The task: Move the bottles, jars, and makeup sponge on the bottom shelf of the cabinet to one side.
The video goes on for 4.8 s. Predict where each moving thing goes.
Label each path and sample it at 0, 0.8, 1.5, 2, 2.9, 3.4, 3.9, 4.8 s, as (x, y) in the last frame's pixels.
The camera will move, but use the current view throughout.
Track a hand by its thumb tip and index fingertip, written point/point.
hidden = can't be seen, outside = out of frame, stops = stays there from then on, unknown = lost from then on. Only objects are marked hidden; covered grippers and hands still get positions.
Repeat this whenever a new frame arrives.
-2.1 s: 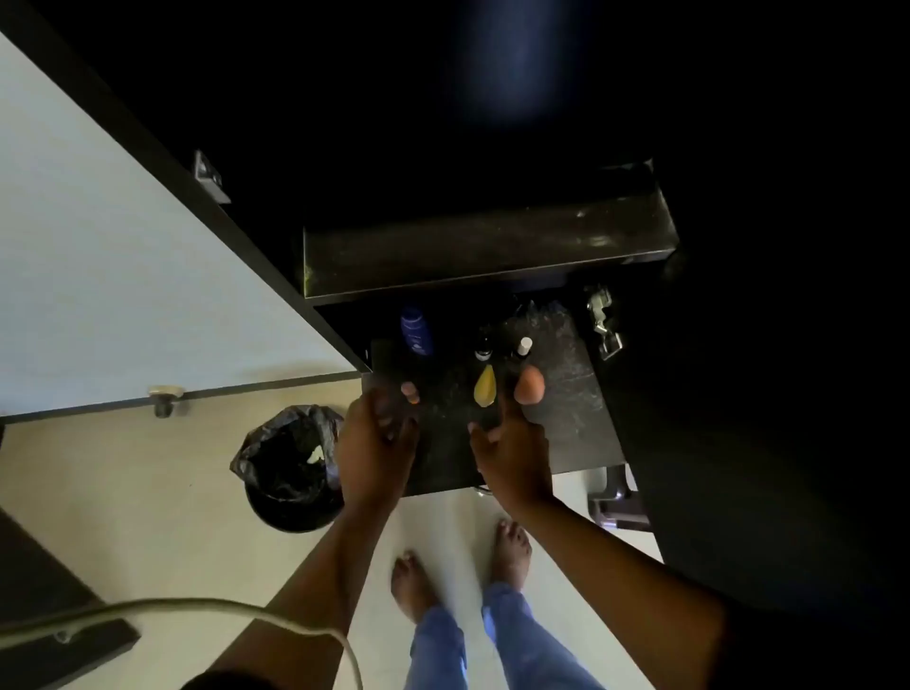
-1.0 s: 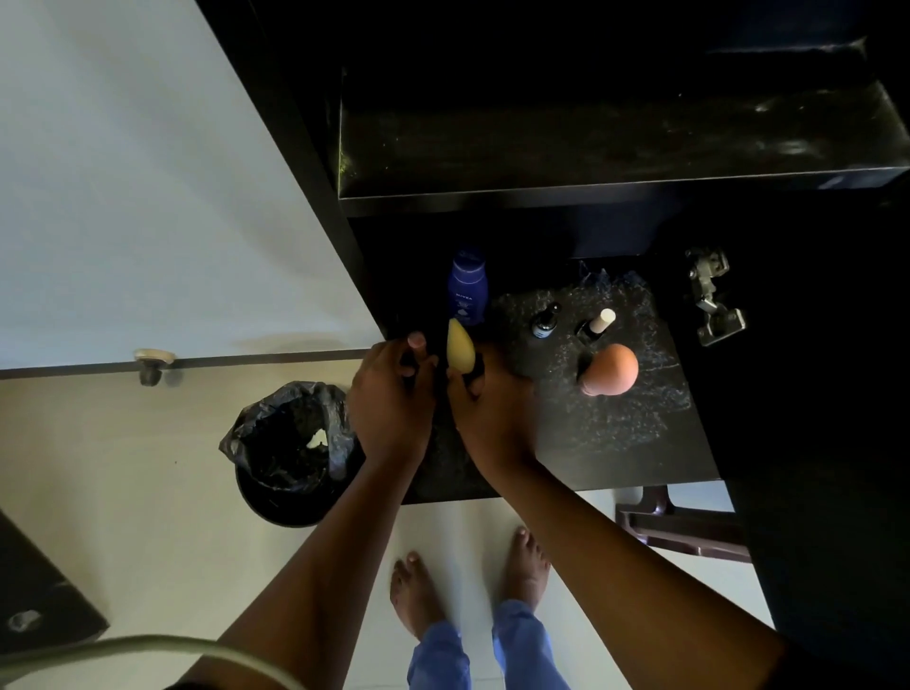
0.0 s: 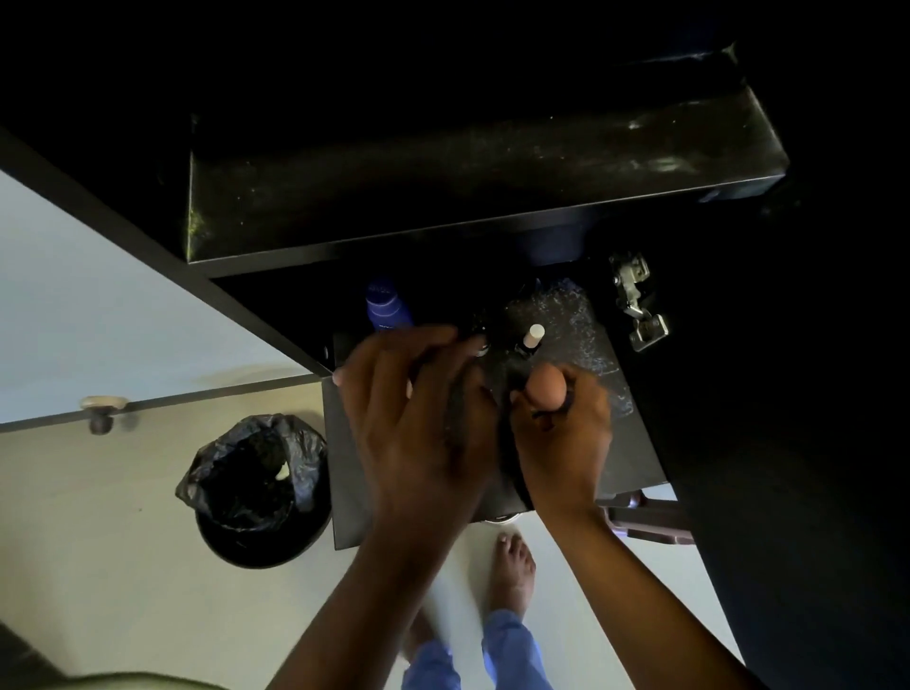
blue lotion bottle: (387, 309) (422, 303) (360, 416) (338, 420) (346, 423) stops
peach makeup sponge: (546, 386) (521, 395) (428, 420) (410, 420) stops
small dark dropper bottle: (481, 341) (481, 341) (481, 341) (481, 341) (481, 341) (486, 340) (491, 338) (369, 505)
nail polish bottle with white cap: (530, 340) (530, 340) (530, 340) (530, 340) (530, 340) (530, 340) (537, 348) (439, 484)
left hand: (464, 374)/(465, 349) (437, 313)/(416, 259) (370, 429)/(338, 379) (346, 429)/(321, 386) (356, 449)/(283, 374) (516, 366)/(471, 306) (486, 350)/(482, 314) (373, 514)/(363, 485)
right hand: (523, 398)/(548, 373) (491, 402)/(524, 374) (413, 443)/(438, 409) (400, 442)/(421, 413) (464, 464)/(471, 417) (526, 360)/(555, 326) (532, 362)/(532, 343) (440, 490)/(442, 465)

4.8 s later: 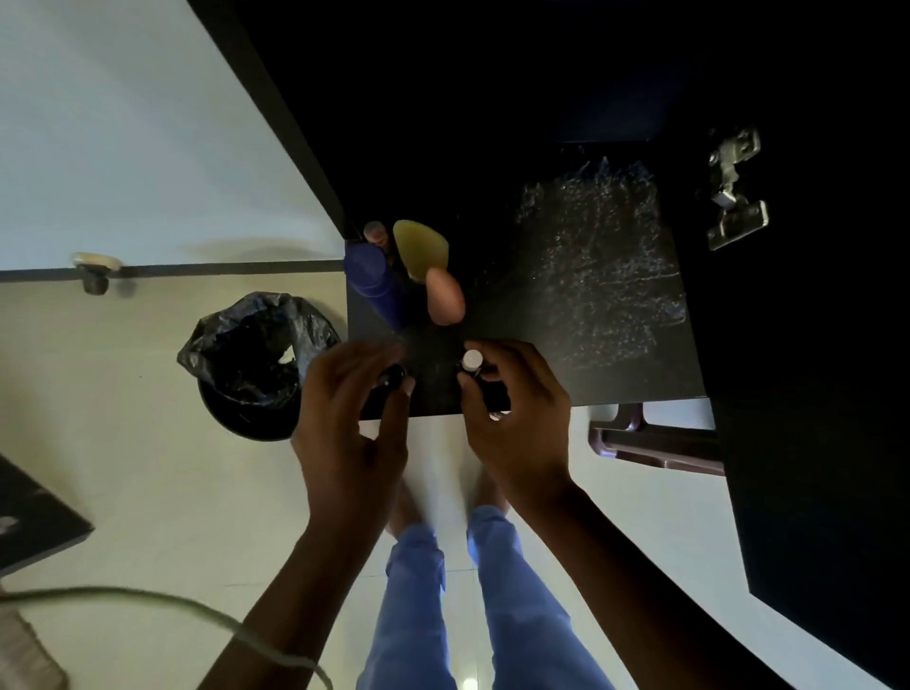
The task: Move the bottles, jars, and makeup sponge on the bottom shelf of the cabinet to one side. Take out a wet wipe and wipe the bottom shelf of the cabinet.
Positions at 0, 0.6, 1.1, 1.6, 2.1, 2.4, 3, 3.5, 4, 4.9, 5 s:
nail polish bottle with white cap: (472, 364) (451, 355) stops
left hand: (399, 385)/(391, 353) (405, 372)/(397, 347) (385, 404)/(340, 354) unknown
right hand: (471, 371)/(476, 345) (455, 363)/(459, 335) (467, 411)/(496, 350) unknown

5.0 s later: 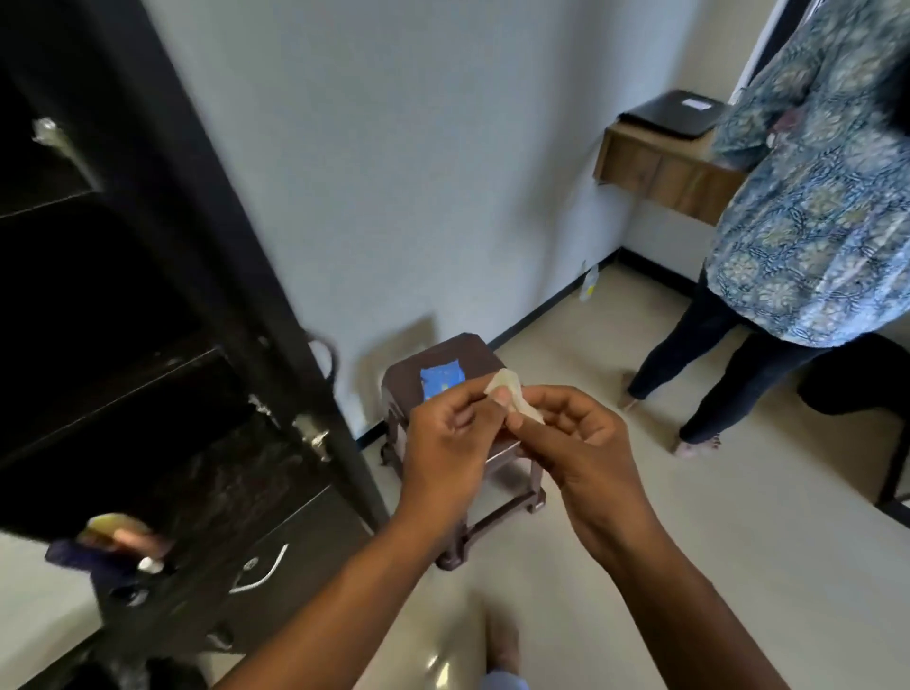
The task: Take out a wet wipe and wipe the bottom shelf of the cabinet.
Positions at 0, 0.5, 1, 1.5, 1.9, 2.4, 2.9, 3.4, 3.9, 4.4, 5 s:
folded white wet wipe: (512, 396) (265, 615) (199, 527) (215, 434) (216, 450) (219, 445) (203, 454) (200, 448) (217, 438) (210, 442) (167, 460)
left hand: (499, 397)/(505, 381) (231, 614)/(250, 586) (189, 565)/(185, 547) (253, 514)/(204, 478) (254, 523)/(206, 487) (250, 520)/(203, 485) (255, 528)/(213, 487) (258, 529)/(210, 487) (259, 531)/(209, 490) (248, 517)/(201, 479) (254, 525)/(213, 488)
right hand: (515, 420)/(518, 399) (285, 611)/(278, 599) (213, 523)/(203, 528) (222, 435)/(217, 431) (238, 464)/(228, 452) (228, 470)/(226, 453) (222, 474)/(201, 459) (219, 465)/(197, 445) (238, 458)/(217, 437) (234, 459)/(212, 441) (191, 478)/(173, 466)

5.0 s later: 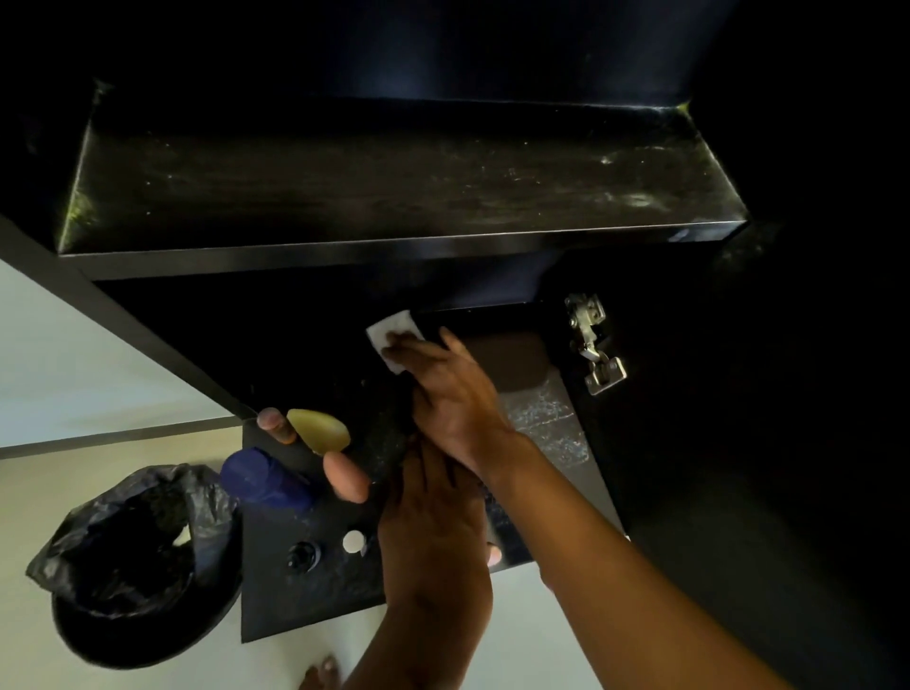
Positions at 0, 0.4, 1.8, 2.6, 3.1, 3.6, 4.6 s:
folded white wet wipe: (395, 340) (520, 317) (574, 444) (606, 517) (545, 516) (559, 512) (512, 499)
left hand: (496, 542)/(452, 435) (488, 523)/(443, 414) (508, 533)/(446, 422) (501, 670)/(463, 564) (480, 662)/(453, 558) (472, 677)/(450, 563) (471, 678)/(455, 554)
right hand: (418, 392)/(394, 352) (489, 365)/(498, 328) (542, 488)/(556, 452) (577, 586)/(598, 530) (540, 600)/(536, 530) (568, 592)/(551, 518) (538, 580)/(505, 507)

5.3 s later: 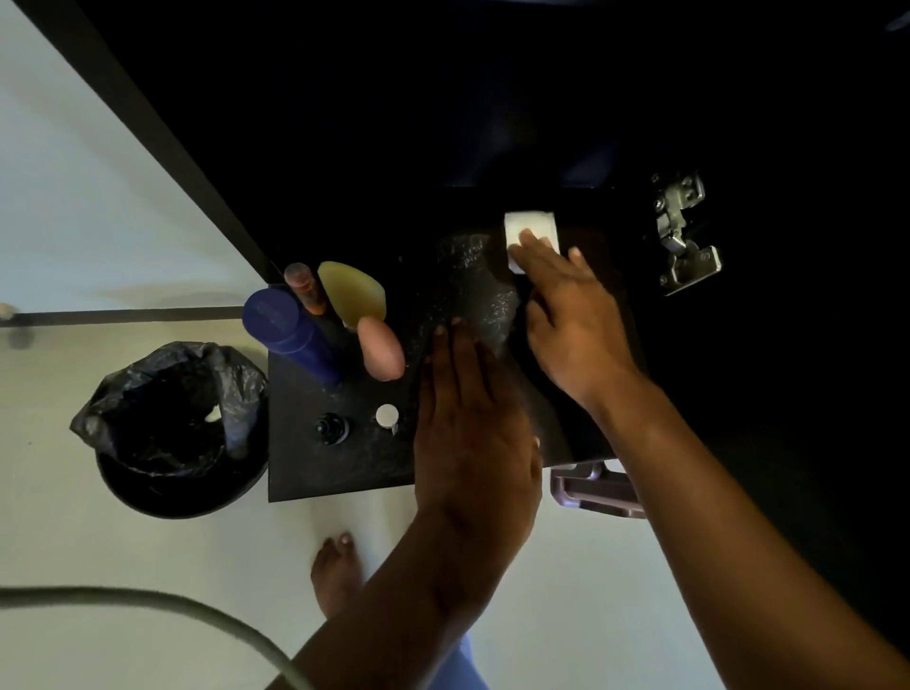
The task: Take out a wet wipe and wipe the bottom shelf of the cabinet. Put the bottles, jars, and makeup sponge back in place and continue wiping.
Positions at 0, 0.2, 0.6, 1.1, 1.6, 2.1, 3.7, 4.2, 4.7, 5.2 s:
folded white wet wipe: (532, 239) (467, 255) (546, 240) (483, 327) (487, 316) (554, 307) (423, 237) (475, 384) (415, 458) (415, 451)
left hand: (531, 446)/(474, 340) (532, 447)/(476, 332) (534, 454)/(462, 350) (531, 529)/(456, 408) (527, 548)/(463, 435) (501, 565)/(456, 458) (484, 579)/(440, 469) (460, 553)/(431, 472) (391, 592)/(398, 523) (354, 453)/(322, 418)
right hand: (537, 303)/(517, 243) (483, 309)/(457, 273) (549, 304)/(530, 241) (512, 390)/(474, 343) (515, 386)/(478, 332) (555, 372)/(540, 310) (440, 289)/(418, 246) (491, 457)/(466, 392) (422, 532)/(408, 478) (372, 446)/(404, 394)

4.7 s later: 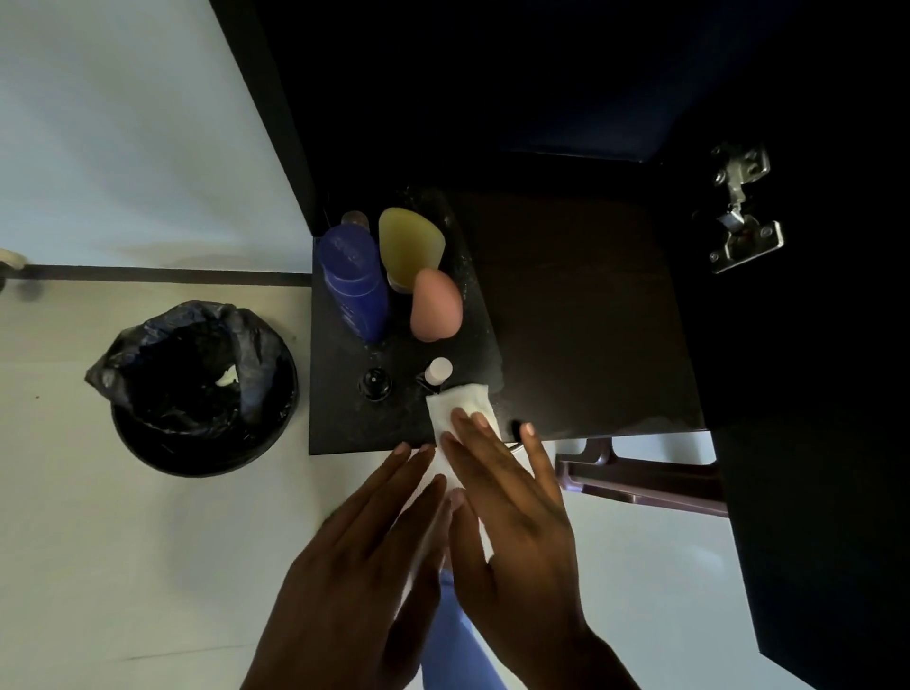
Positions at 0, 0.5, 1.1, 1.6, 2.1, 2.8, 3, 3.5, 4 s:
blue lotion bottle: (354, 280) (354, 280) (354, 280) (354, 280) (354, 280) (354, 280) (354, 280) (373, 261) (498, 301)
peach makeup sponge: (435, 304) (435, 304) (435, 304) (435, 304) (435, 304) (435, 304) (435, 304) (442, 303) (570, 283)
small dark dropper bottle: (375, 383) (375, 383) (436, 399) (594, 225) (579, 185) stops
nail polish bottle with white cap: (435, 374) (435, 374) (492, 363) (660, 223) (654, 186) stops
left hand: (441, 543)/(441, 480) (402, 408)/(371, 371) (457, 411)/(445, 375) (604, 228)/(594, 195) (578, 216)/(565, 181) (562, 426)/(557, 418) (414, 394)/(390, 422) (398, 316)/(355, 285) (509, 336)/(476, 337)
right hand: (463, 491)/(451, 437) (425, 400)/(458, 350) (481, 378)/(498, 353) (642, 236)/(660, 218) (641, 201)/(670, 169) (569, 373)/(581, 340) (486, 369)/(512, 326) (414, 326)/(443, 293) (542, 308)/(566, 302)

